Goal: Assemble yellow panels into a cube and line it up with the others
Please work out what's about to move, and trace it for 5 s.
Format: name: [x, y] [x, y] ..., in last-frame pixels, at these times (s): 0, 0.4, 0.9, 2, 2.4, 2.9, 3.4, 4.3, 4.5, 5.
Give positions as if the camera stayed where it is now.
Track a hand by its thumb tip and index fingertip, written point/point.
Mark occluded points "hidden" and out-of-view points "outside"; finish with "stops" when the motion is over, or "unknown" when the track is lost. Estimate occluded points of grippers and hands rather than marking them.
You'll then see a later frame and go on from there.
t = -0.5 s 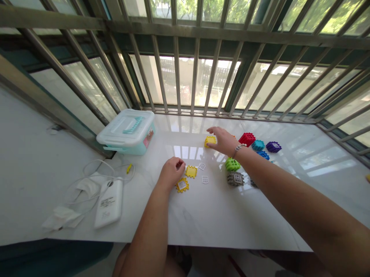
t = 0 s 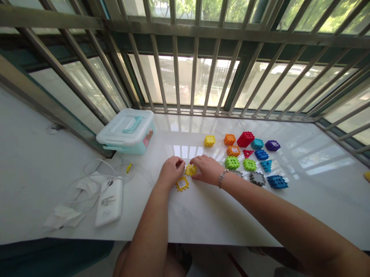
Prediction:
solid yellow panel: [190, 170] [192, 170] [212, 139] stops
small white square insert: [205, 178] [205, 178] [205, 178] [205, 178] [205, 178] [205, 178] [205, 178] [205, 178] [202, 178] [197, 178]
left hand: [183, 163]/[183, 165] [183, 163]/[183, 165] [183, 163]/[183, 166] [184, 163]/[184, 166] [183, 163]/[184, 165] [184, 163]/[184, 165] [191, 187]/[189, 179] [202, 186]/[198, 176] [204, 178]/[201, 170] [203, 178]/[199, 177]
right hand: [193, 177]/[191, 165] [196, 176]/[192, 167] [215, 147]/[211, 137] [212, 144]/[208, 133] [212, 144]/[209, 130] [257, 221]/[246, 213] [274, 223]/[270, 214] [275, 221]/[272, 215] stops

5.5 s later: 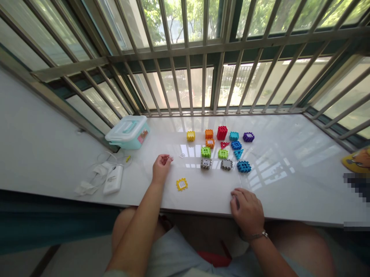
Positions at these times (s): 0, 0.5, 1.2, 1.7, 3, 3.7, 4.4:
yellow frame panel with white center: [182, 184] [182, 184] [182, 184] [182, 184] [181, 184] [187, 153] [187, 145]
small white square insert: [169, 159] [173, 164] [174, 162] [179, 156] stops
left hand: [171, 157]/[169, 156] [177, 161]/[176, 162] [178, 162]/[175, 160] [183, 156]/[181, 155] [182, 192]/[181, 181] [189, 156]/[187, 152] [184, 158]/[183, 156]

